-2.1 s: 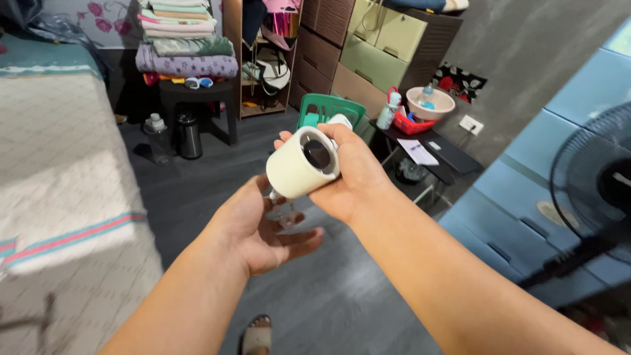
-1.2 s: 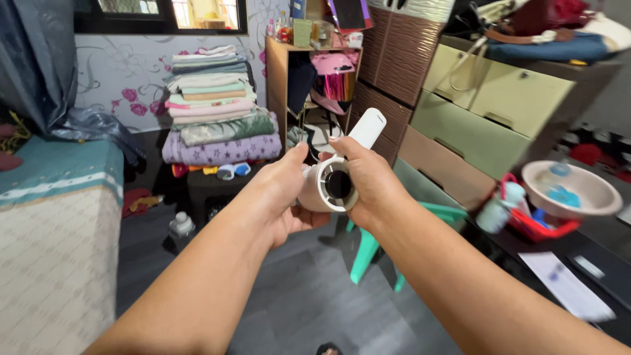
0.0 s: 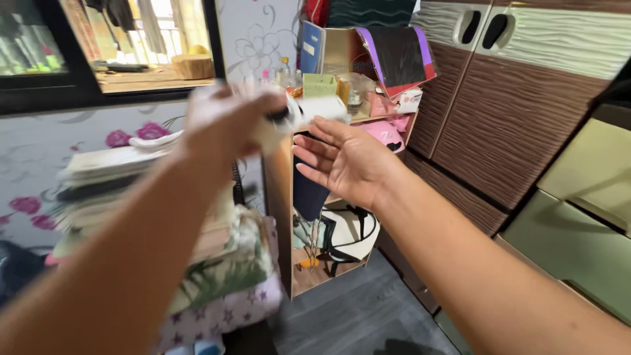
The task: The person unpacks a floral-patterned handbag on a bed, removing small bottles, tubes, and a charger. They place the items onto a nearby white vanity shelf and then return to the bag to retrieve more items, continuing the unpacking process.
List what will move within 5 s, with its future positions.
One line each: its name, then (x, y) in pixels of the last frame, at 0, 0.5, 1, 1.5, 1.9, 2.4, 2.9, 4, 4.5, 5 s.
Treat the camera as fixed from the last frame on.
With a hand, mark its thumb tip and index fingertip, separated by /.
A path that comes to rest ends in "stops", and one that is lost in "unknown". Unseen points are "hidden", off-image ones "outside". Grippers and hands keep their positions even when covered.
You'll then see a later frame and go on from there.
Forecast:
white handheld mini fan: (294, 113) (317, 51) (329, 67) (333, 71) (341, 65) (341, 65) hidden hidden hidden hidden
left hand: (283, 90)/(250, 92) (319, 46)/(321, 21) (330, 75)/(338, 59) (339, 73)/(344, 69) (348, 40)/(348, 26) (295, 88)/(277, 47) (71, 313)/(50, 304) unknown
right hand: (320, 120)/(312, 129) (337, 120)/(348, 83) (351, 100)/(341, 92) (340, 102)/(336, 93) (351, 65)/(349, 63) (300, 96)/(299, 71) (96, 293)/(39, 285) unknown

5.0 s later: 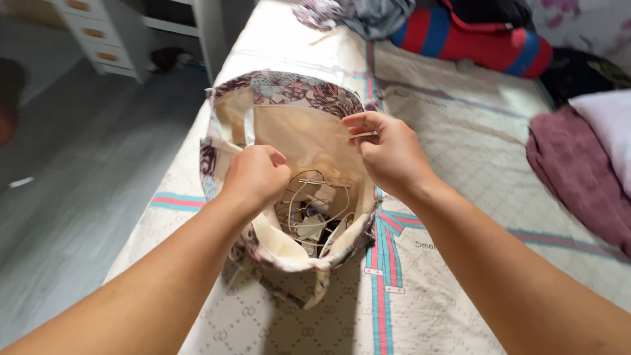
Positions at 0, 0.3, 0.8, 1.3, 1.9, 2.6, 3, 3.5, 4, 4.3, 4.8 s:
floral-patterned handbag: (294, 182) (292, 186) (278, 181) (282, 189) (279, 175) stops
small clear bottle with gold cap and green label: hidden hidden hidden hidden (376, 201) (371, 207) (341, 187) (259, 167) outside outside outside
petroleum jelly jar with blue lid: hidden hidden hidden hidden hidden hidden (279, 169) (189, 168) outside outside outside
left hand: (280, 169)/(282, 164) (306, 192)/(310, 191) (299, 244)/(297, 238) (292, 245)/(287, 241) (328, 200)/(321, 207) (322, 228)/(304, 222) (288, 163)/(275, 164) (195, 131)/(201, 144) outside unknown
right hand: (361, 141)/(346, 127) (346, 183)/(339, 171) (359, 195)/(350, 186) (356, 213)/(348, 204) (358, 197)/(360, 192) (352, 197)/(353, 192) (314, 184)/(323, 169) (188, 183)/(212, 133) outside outside outside

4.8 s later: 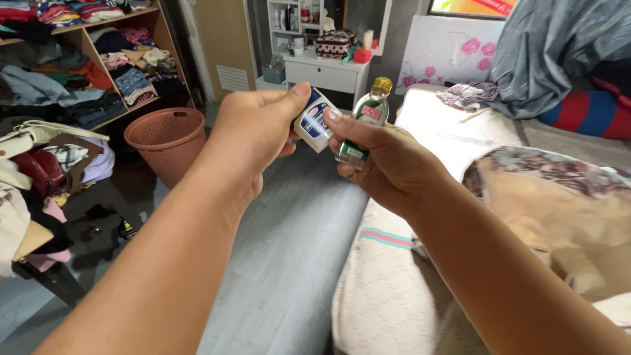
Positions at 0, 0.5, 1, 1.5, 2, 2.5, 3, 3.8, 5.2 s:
small clear bottle with gold cap and green label: (365, 123) (271, 78) (280, 20) outside outside outside outside outside outside
petroleum jelly jar with blue lid: (315, 119) (243, 79) (260, 20) outside outside outside outside outside outside
left hand: (305, 85)/(314, 107) (226, 47)/(238, 68) outside/(254, 20) outside outside outside outside outside outside
right hand: (337, 117)/(333, 124) (251, 75)/(255, 79) (269, 17)/(271, 22) outside outside outside outside outside outside

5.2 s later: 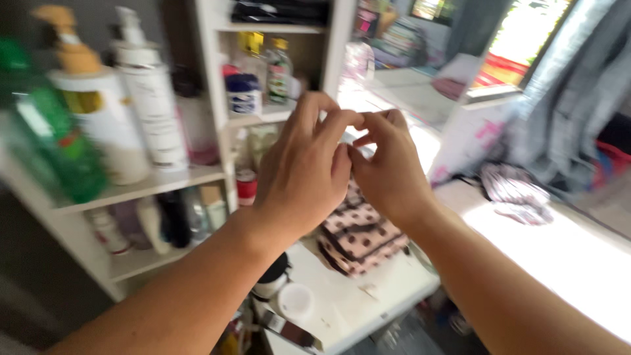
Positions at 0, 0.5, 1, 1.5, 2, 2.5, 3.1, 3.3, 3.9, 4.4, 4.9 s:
left hand: (341, 150)/(354, 130) (503, 226)/(515, 212) outside outside outside outside outside outside outside outside outside
right hand: (348, 149)/(347, 123) (508, 223)/(507, 210) outside unknown

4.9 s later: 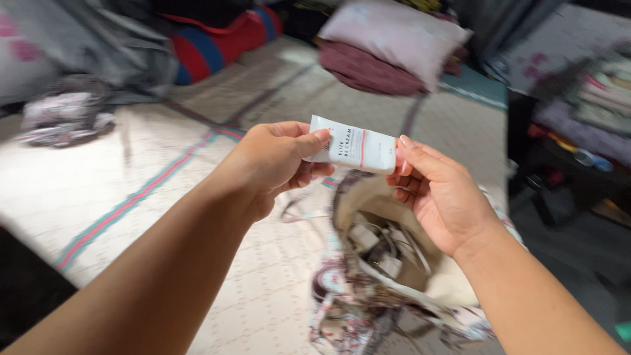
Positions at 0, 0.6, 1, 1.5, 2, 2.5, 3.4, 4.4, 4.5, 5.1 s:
white BB cream tube with pink cap: (355, 147) outside hidden hidden hidden hidden outside hidden hidden hidden
left hand: (323, 132)/(330, 145) outside unknown
right hand: (407, 139)/(396, 150) outside unknown

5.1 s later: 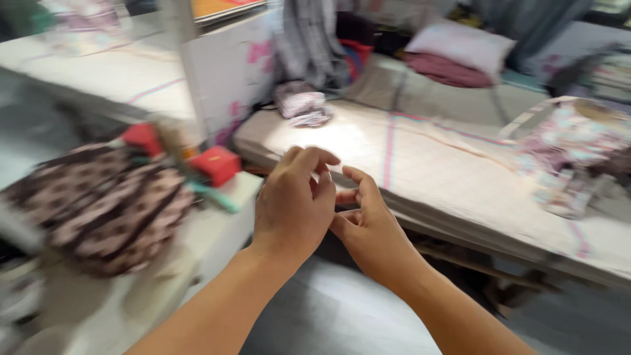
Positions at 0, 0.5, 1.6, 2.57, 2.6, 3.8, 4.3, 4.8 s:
black lipstick tube: hidden hidden hidden hidden hidden (602, 113) outside (581, 126)
left hand: (325, 176)/(332, 165) (534, 169)/(538, 165) (626, 100)/(627, 95) (580, 108)/(575, 109) (580, 108)/(575, 109) (597, 106)/(588, 107) outside/(622, 71) (596, 132)/(563, 126)
right hand: (328, 216)/(343, 170) (582, 227)/(605, 189) outside (555, 166)/(546, 165) (551, 169)/(542, 167) (612, 115)/(606, 113) outside (595, 128)/(561, 131)

